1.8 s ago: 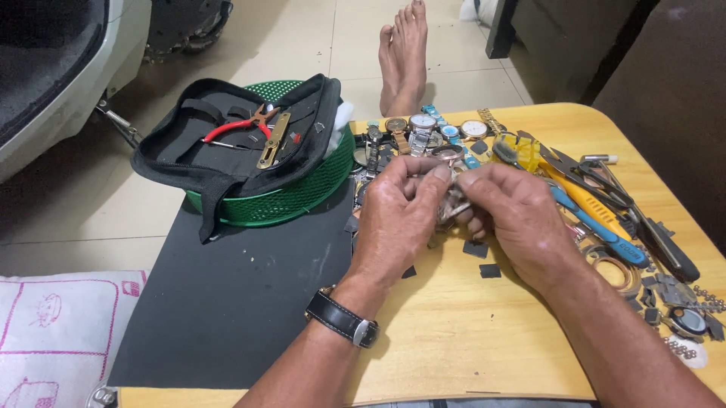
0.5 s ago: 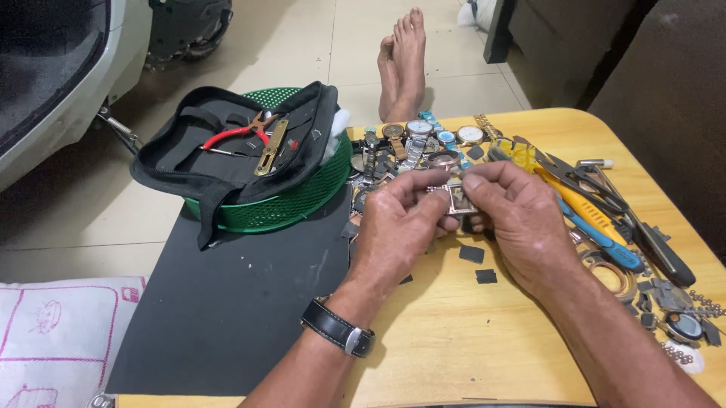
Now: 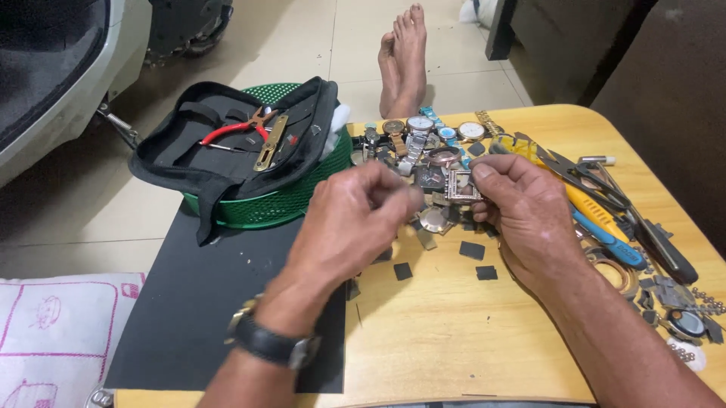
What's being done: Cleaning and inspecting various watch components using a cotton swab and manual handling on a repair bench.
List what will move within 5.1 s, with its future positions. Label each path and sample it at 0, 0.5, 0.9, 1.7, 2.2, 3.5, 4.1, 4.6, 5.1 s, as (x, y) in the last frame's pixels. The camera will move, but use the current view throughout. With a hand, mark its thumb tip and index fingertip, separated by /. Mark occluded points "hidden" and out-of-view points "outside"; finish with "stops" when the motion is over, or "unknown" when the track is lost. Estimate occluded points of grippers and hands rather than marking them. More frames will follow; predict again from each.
square silver watch case: (462, 185) (465, 182) (468, 182) (449, 197) (441, 195) (443, 221) (436, 214) (445, 202) (430, 200)
left hand: (411, 202)/(408, 198) (433, 229)/(434, 222) (450, 240)/(445, 240) (437, 186)/(436, 199) (423, 192)/(418, 182) (423, 188)/(419, 168) (418, 190)/(409, 168) (425, 196)/(423, 171) (410, 191)/(415, 173)
right hand: (479, 168)/(477, 162) (482, 163)/(479, 159) (488, 167)/(481, 159) (456, 178)/(448, 170) (453, 187)/(446, 178) (443, 197)/(433, 194) (436, 206)/(433, 187) (468, 168)/(439, 176) (451, 191)/(442, 168)

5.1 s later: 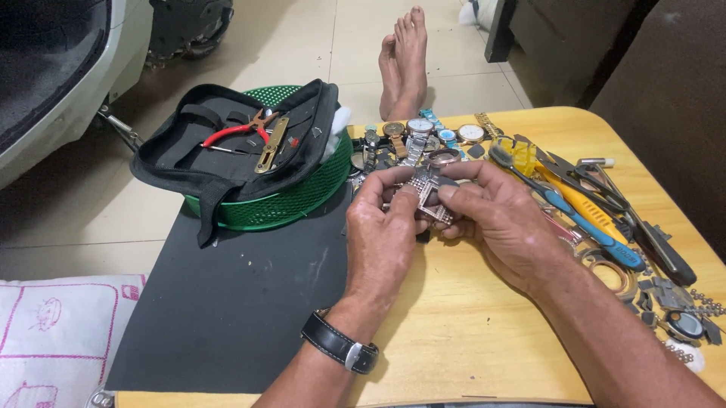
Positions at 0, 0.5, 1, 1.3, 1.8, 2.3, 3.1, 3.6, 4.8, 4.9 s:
square silver watch case: (431, 202) (434, 213) (450, 228) (446, 227) (440, 227) (445, 223) (427, 198) (435, 209) (439, 199) (438, 197)
left hand: (411, 193)/(416, 175) (409, 197)/(427, 187) (447, 205)/(450, 211) (438, 201)/(444, 201) (429, 191)/(440, 204) (440, 197)/(445, 196) (430, 204)/(428, 178) (422, 199)/(398, 163) (431, 205)/(418, 170) (427, 202)/(413, 170)
right hand: (451, 193)/(443, 170) (460, 184)/(452, 161) (467, 179)/(455, 155) (458, 184)/(450, 174) (461, 183)/(452, 172) (456, 188)/(457, 184) (469, 177)/(459, 180) (451, 192)/(443, 172) stops

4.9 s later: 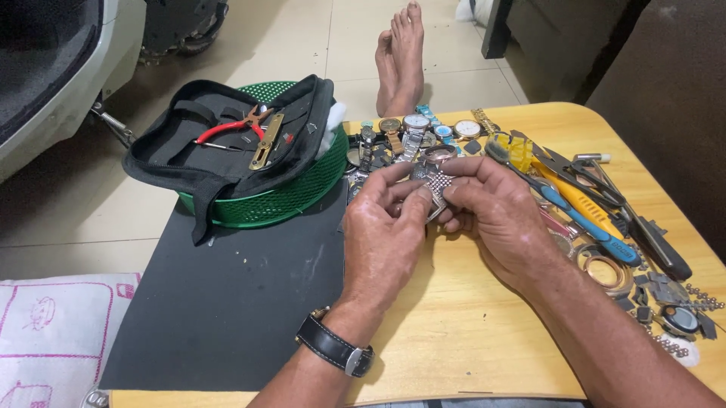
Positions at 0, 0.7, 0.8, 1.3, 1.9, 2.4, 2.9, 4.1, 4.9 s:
right hand: (452, 192)/(444, 169) (449, 195)/(441, 167) (449, 192)/(439, 170) (453, 184)/(446, 168) (450, 187)/(447, 169) (453, 178)/(446, 168) (455, 175)/(462, 169) (451, 184)/(454, 187) (444, 187)/(444, 193)

